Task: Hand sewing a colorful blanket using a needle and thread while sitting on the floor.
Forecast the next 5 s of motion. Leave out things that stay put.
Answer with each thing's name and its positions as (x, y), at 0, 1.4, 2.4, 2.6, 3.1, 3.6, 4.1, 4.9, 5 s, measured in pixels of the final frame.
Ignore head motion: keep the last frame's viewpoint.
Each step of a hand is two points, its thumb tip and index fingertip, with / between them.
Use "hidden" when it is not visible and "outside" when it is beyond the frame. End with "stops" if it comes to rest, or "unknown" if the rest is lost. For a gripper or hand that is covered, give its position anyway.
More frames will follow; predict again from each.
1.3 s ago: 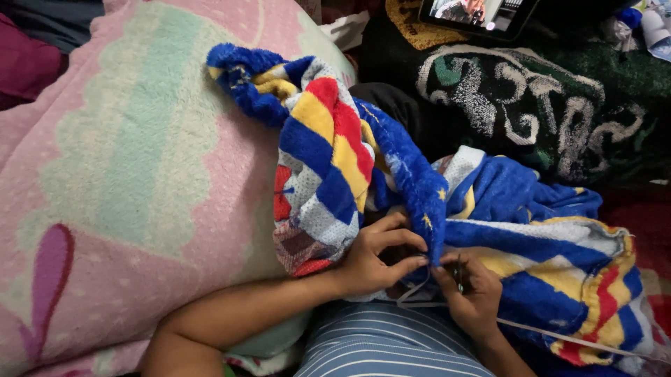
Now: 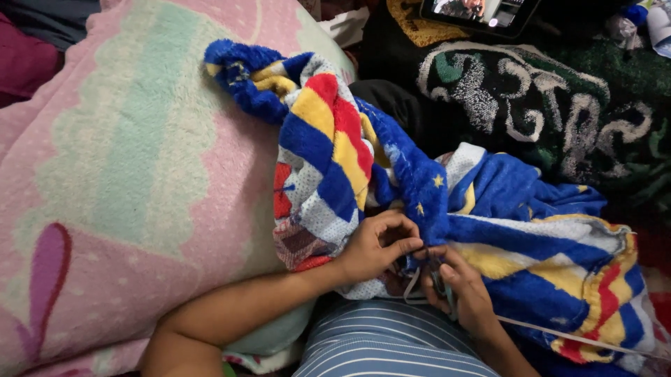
small teal-handled thread snips: (441, 285) (437, 271) (457, 272) (459, 271) (457, 276) (462, 272) (435, 287) (444, 286) (444, 286)
left hand: (418, 245)/(417, 243) (420, 249)/(418, 247) (429, 283)/(421, 262) (426, 270)/(423, 256) (419, 263)/(419, 256) (418, 267)/(416, 261) (421, 259)/(418, 254) (419, 251)/(417, 248) (418, 250)/(418, 248)
right hand: (445, 265)/(420, 254) (436, 266)/(428, 258) (433, 271)/(440, 258) (435, 270)/(439, 256) (434, 272)/(440, 261) (436, 268)/(439, 256) (436, 288)/(419, 270) (442, 270)/(424, 257) (443, 270)/(423, 256)

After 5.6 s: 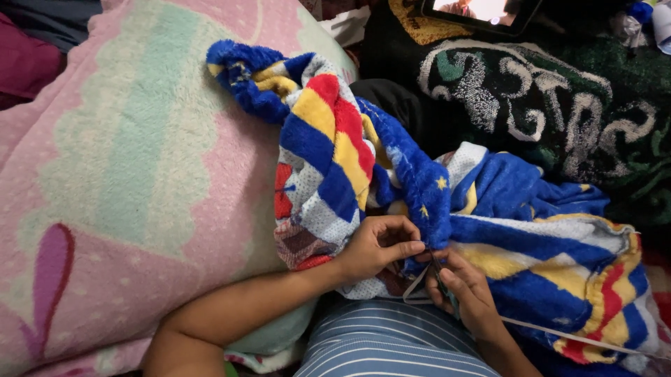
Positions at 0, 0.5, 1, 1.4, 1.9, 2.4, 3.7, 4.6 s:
small teal-handled thread snips: (443, 285) (444, 285) (443, 284) (442, 282) (438, 272) (462, 285) (458, 279) (444, 294)
left hand: (420, 250)/(419, 248) (419, 249)/(418, 246) (418, 247)/(418, 246) (419, 249)/(420, 246) (420, 256)/(420, 251) (420, 254)/(418, 253) (424, 270)/(422, 260) (421, 257)/(417, 252)
right hand: (446, 268)/(424, 256) (449, 269)/(425, 260) (444, 270)/(422, 263) (446, 268)/(423, 265) (439, 268)/(429, 272) (439, 284)/(446, 253) (436, 269)/(441, 260) (406, 317)/(407, 279)

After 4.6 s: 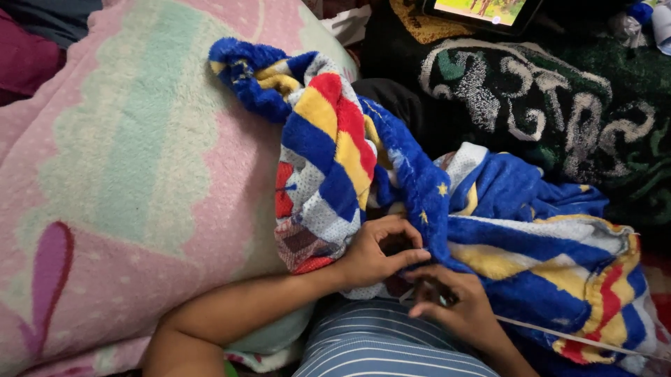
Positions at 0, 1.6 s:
small teal-handled thread snips: (445, 294) (447, 266)
right hand: (407, 317)/(408, 279) (432, 274)/(425, 253)

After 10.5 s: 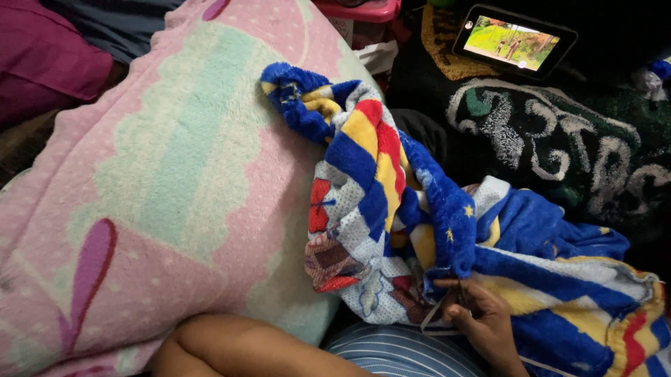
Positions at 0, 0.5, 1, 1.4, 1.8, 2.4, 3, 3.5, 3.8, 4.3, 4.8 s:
colorful blue patterned fleece blanket: (455, 223) (455, 225) (451, 224) (452, 225) (450, 230) (447, 233) (454, 235) (455, 235) (454, 234) (454, 236) (451, 242)
small teal-handled thread snips: (465, 299) (464, 301) (483, 303) (477, 297) (477, 299) (488, 323) (463, 316) (462, 317) (461, 316) (462, 317) (485, 314)
thin white fabric strip: (431, 314) (430, 315) (431, 314) (430, 314) (430, 319) (430, 316) (430, 314) (429, 314) (430, 313) (431, 313) (427, 328)
right hand: (445, 307)/(439, 285) (444, 310)/(439, 287) (465, 301)/(472, 280) (455, 303)/(457, 270) (453, 303)/(459, 280) (493, 328)/(462, 301) (478, 303)/(438, 309) (472, 306)/(439, 309) (467, 307)/(442, 307) (463, 305)/(447, 313) (456, 310)/(471, 295)

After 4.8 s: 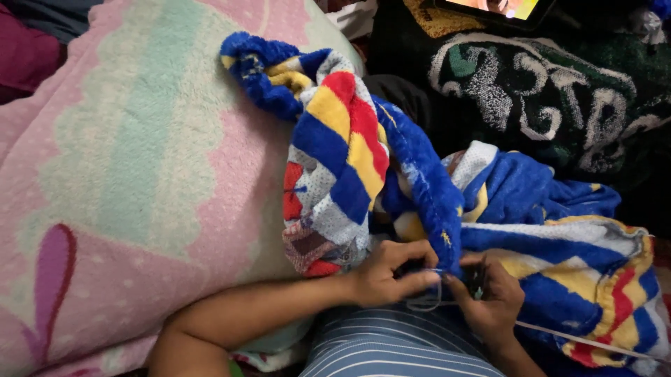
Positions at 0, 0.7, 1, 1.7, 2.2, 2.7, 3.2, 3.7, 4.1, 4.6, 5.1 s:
small teal-handled thread snips: (476, 283) (476, 285) (503, 315) (447, 291) (449, 290) (449, 290) (449, 290) (448, 286) (480, 288) (470, 286) (477, 285)
thin white fabric strip: (417, 303) (417, 301) (417, 296) (411, 291) (412, 291) (412, 292) (412, 291) (412, 290) (415, 300) (416, 303) (418, 293)
left hand: (433, 279)/(430, 273) (431, 280)/(432, 273) (431, 270)/(426, 266) (430, 255)/(430, 250) (430, 258)/(431, 254) (432, 260)/(430, 254) (431, 261)/(431, 257) (432, 263)/(430, 259) (431, 272)/(431, 269) (423, 272)/(437, 259) (432, 273)/(431, 267)
right hand: (447, 280)/(461, 264) (447, 280)/(455, 272) (533, 316)/(482, 294) (455, 280)/(424, 278) (456, 278)/(426, 276) (455, 277)/(428, 278) (453, 280)/(427, 278) (447, 275)/(434, 283) (446, 288)/(465, 274) (445, 277)/(451, 271) (448, 275)/(458, 268)

